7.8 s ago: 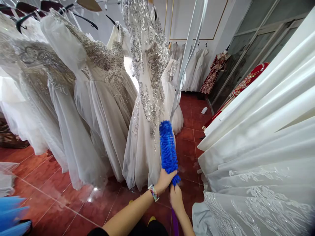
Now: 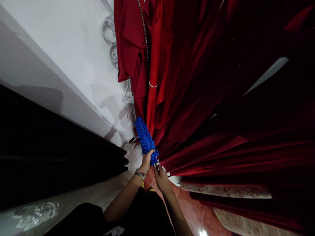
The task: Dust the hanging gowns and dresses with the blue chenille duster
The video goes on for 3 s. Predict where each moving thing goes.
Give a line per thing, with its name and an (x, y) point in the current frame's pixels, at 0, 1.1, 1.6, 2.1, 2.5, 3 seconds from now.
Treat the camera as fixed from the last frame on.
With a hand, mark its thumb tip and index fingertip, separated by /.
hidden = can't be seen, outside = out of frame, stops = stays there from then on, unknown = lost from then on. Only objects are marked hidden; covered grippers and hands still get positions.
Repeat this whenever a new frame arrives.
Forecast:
blue chenille duster with purple handle: (147, 142) (160, 162) (158, 141) (176, 91) (173, 115) (166, 157)
right hand: (155, 167)/(152, 169) (164, 178)/(164, 184) (172, 181)/(167, 182) (187, 159)/(182, 155) (176, 155)/(176, 150) (170, 184)/(168, 183)

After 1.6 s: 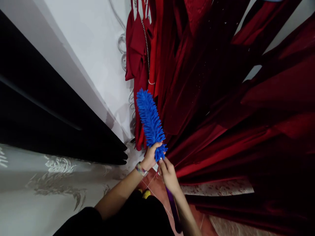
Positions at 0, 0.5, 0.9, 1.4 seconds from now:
blue chenille duster with purple handle: (153, 128) (161, 81) (166, 107) (161, 150)
left hand: (162, 143)/(160, 143) (172, 116)/(169, 112) (177, 124)/(173, 124) unknown
right hand: (160, 160)/(157, 164) (169, 133)/(168, 133) (167, 140)/(167, 138) (162, 173)/(160, 174)

